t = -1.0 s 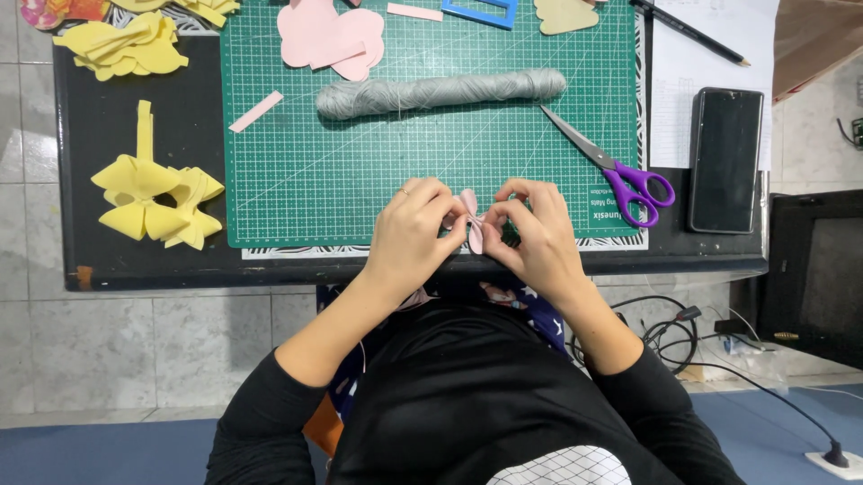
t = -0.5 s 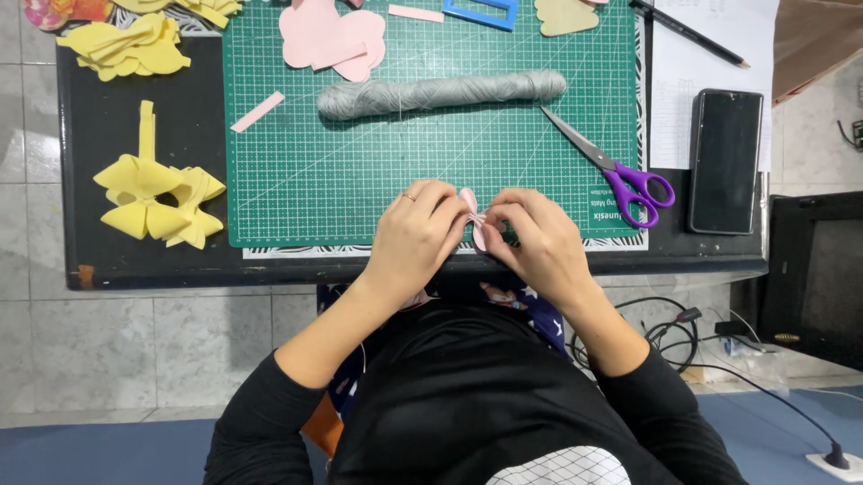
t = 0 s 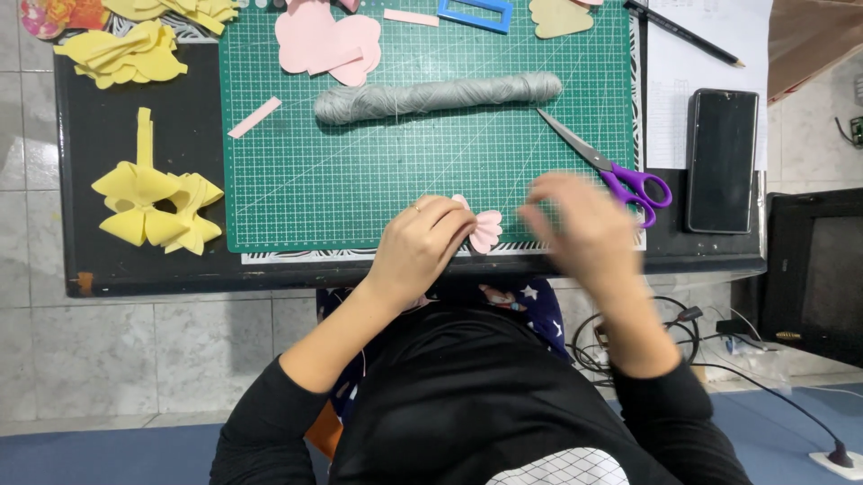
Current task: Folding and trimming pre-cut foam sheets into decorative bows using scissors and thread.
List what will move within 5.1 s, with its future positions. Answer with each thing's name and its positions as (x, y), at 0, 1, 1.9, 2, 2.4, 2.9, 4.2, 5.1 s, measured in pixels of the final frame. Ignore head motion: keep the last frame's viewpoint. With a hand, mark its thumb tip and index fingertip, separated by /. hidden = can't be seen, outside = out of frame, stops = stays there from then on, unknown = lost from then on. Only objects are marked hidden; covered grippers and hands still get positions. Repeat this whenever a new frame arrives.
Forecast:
small pink pleated foam bow: (475, 224) (471, 220) (472, 220) (472, 220) (473, 220) (473, 226) (473, 228) (484, 206)
purple-handled scissors: (608, 170) (548, 297) (533, 296) (533, 296) (544, 293) (599, 174) (607, 180) (607, 180)
left hand: (473, 218)/(472, 214) (462, 225)/(462, 220) (464, 224)/(462, 221) (464, 225)/(463, 221) (464, 224)/(463, 222) (467, 217)/(474, 215) (429, 206)/(417, 178) (474, 196)/(478, 203)
right hand: (536, 198)/(535, 192) (546, 330)/(560, 334) (540, 320)/(552, 336) (540, 320)/(551, 336) (539, 320)/(552, 327) (623, 204)/(619, 174) (490, 238)/(486, 222) (572, 286)/(573, 286)

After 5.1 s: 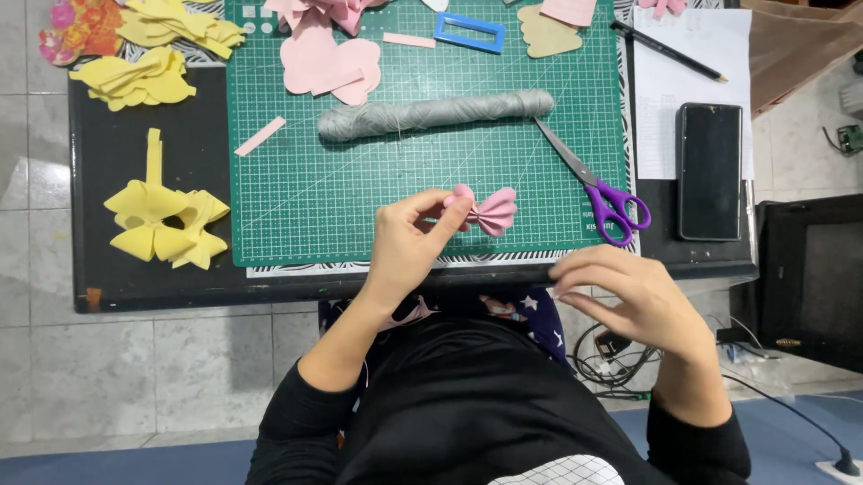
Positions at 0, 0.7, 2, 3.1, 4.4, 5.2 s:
small pink pleated foam bow: (479, 212) (501, 218) (512, 209) (501, 201) (501, 198) (579, 131)
left hand: (469, 201)/(472, 209) (496, 213)/(493, 219) (496, 196)/(498, 205) (481, 184)/(487, 197) (483, 185)/(490, 193) (493, 211)/(469, 144)
right hand: (564, 288)/(566, 289) (489, 228)/(507, 224) (502, 221)/(530, 195) (521, 203)/(539, 172) (514, 203)/(533, 176) (589, 147)/(605, 108)

